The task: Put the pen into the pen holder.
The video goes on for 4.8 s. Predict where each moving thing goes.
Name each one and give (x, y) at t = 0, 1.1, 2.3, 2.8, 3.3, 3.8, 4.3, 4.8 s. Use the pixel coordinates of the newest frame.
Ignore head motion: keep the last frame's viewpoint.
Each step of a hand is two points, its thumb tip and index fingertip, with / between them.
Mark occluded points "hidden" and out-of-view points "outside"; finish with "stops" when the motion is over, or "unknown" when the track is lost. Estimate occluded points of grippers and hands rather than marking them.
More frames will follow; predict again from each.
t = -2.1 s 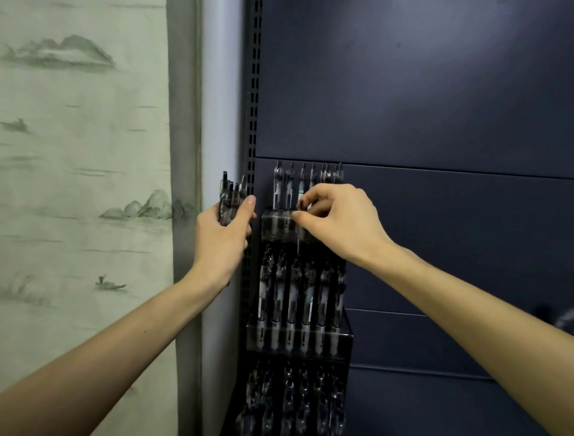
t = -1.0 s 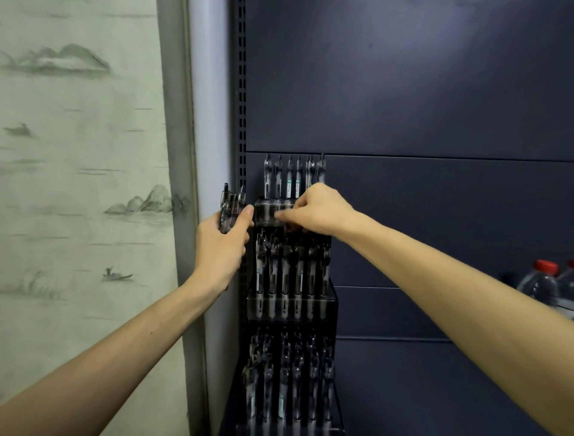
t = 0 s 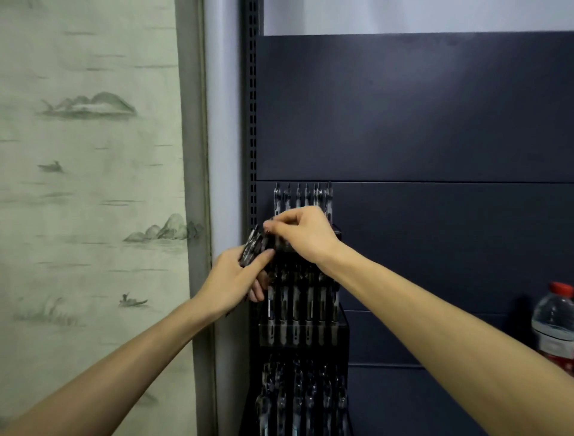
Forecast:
bunch of black gel pens: (252, 247) (237, 206) (233, 200) (241, 210) (246, 211) (238, 219) (246, 213) (235, 212)
black gel pen: (263, 239) (291, 197) hidden hidden hidden hidden hidden hidden
black gel pen: hidden hidden (284, 189) (290, 185) (288, 196) (286, 213) hidden hidden
black gel pen: hidden hidden hidden hidden hidden hidden (256, 232) (289, 198)
left hand: (269, 247)/(264, 270) (246, 205)/(250, 210) (250, 186)/(257, 208) (256, 203)/(248, 214) (250, 219)/(251, 221) (244, 217)/(250, 218) (252, 209)/(262, 207) (243, 206)/(243, 223)
right hand: (266, 220)/(267, 226) (290, 165)/(298, 171) (296, 151)/(298, 169) (290, 152)/(296, 169) (282, 170)/(290, 181) (279, 189)/(296, 191) (260, 193)/(263, 200) (289, 165)/(294, 175)

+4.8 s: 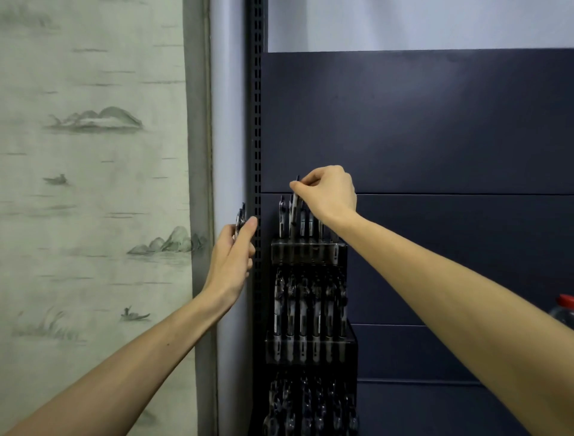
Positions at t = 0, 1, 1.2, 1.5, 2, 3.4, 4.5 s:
bunch of black gel pens: (240, 225) (246, 219) (237, 227) (239, 238) (248, 236) (251, 243) (283, 217)
black gel pen: hidden (259, 234) (269, 211) (274, 205) (286, 197) (283, 225) hidden
left hand: (249, 218)/(249, 236) (257, 219)/(264, 217) (244, 220)/(249, 214) (249, 238)/(240, 224) (252, 226)/(247, 224) (254, 235)/(248, 235) (234, 244)/(238, 236)
right hand: (295, 178)/(299, 188) (250, 206)/(259, 211) (268, 181)/(273, 186) (275, 173)/(279, 166) (285, 172)/(288, 164) (262, 186)/(272, 189) (276, 184)/(290, 197)

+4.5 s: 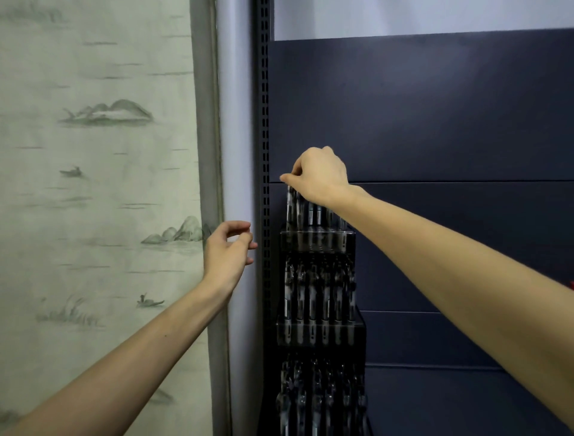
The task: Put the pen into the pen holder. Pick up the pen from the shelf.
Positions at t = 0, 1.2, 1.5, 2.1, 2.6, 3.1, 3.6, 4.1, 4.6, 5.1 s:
left hand: (244, 233)/(248, 225) (348, 206)/(358, 200) outside unknown
right hand: (284, 174)/(298, 187) (404, 167)/(406, 151) outside unknown

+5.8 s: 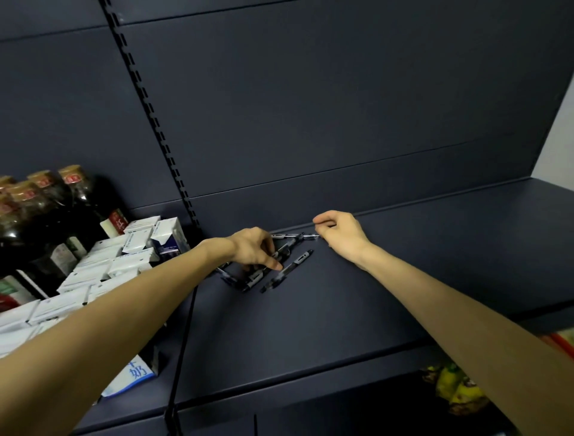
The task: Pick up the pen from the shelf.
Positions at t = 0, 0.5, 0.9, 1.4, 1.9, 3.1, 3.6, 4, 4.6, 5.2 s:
large bunch of black gel pens: (267, 262) (273, 265) (277, 266) (282, 252) (287, 240) (242, 211) (202, 220) (189, 206) (179, 204) (190, 204)
small bunch of black gel pens: (288, 271) (288, 271) (288, 271) (288, 271) (288, 271) (288, 271) (284, 291) (216, 259) (196, 260) (217, 256)
left hand: (282, 269)/(271, 255) (270, 257)/(273, 256) (285, 282)/(277, 265) (288, 256)/(273, 258) (285, 249)/(271, 245) (245, 230)/(228, 221) (211, 238)/(197, 234) (205, 221)/(190, 223) (195, 215)/(182, 221) (203, 217)/(189, 220)
right hand: (319, 228)/(312, 222) (328, 233)/(320, 228) (326, 236)/(318, 232) (337, 235)/(328, 230) (351, 232)/(344, 228) (327, 239)/(321, 236) (296, 280)/(287, 280) (241, 249)/(237, 247) (227, 254)/(215, 252) (251, 246)/(243, 246)

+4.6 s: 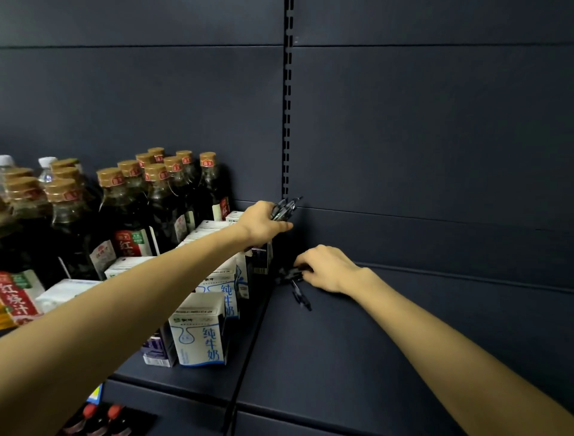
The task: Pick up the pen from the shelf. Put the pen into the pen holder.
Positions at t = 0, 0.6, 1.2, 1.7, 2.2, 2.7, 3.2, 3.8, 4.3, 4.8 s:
large bunch of black gel pens: (283, 210) (292, 214) (330, 259) (329, 245) (310, 267) (332, 263) (320, 200) outside outside outside
small bunch of black gel pens: (296, 273) (318, 275) (378, 272) (378, 269) (392, 275) (396, 269) (377, 245) (77, 163) outside outside
left hand: (291, 225)/(279, 226) (299, 229)/(286, 228) (334, 274)/(317, 264) (325, 256)/(312, 254) (294, 288)/(296, 279) (331, 282)/(323, 269) (342, 201)/(325, 199) outside outside outside
right hand: (307, 271)/(295, 264) (332, 271)/(323, 268) (395, 280)/(386, 276) (390, 282)/(387, 274) (406, 288)/(401, 281) (406, 287)/(407, 281) (368, 249)/(367, 244) (30, 180)/(73, 168) outside outside

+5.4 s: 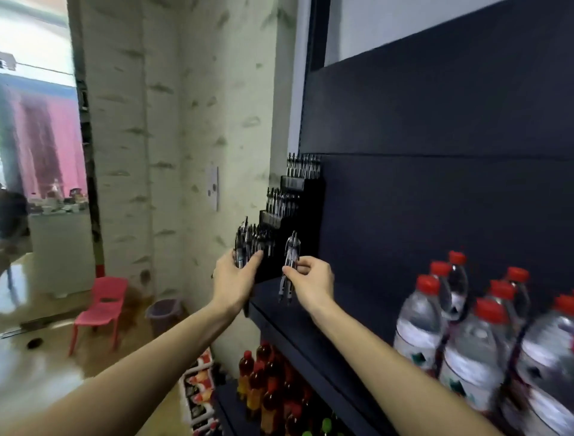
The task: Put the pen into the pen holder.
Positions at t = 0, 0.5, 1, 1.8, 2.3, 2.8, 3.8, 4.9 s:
large bunch of black gel pens: (242, 252) (257, 199) (268, 154) (281, 158) (283, 158) (283, 161) (283, 159) (280, 163)
small bunch of black gel pens: (290, 264) (293, 205) (308, 156) (300, 151) (302, 150) (303, 152) (303, 160) (299, 157)
left hand: (259, 243)/(258, 251) (270, 196)/(267, 204) (278, 154)/(274, 161) (286, 157)/(284, 162) (287, 158)/(286, 162) (288, 162)/(286, 166) (288, 159)/(285, 164) (286, 165)/(282, 169)
right hand: (284, 256)/(293, 253) (287, 204)/(295, 203) (300, 156)/(313, 152) (294, 154)/(305, 148) (297, 153)/(306, 152) (307, 157)/(303, 153) (309, 163)/(303, 159) (297, 154)/(301, 154)

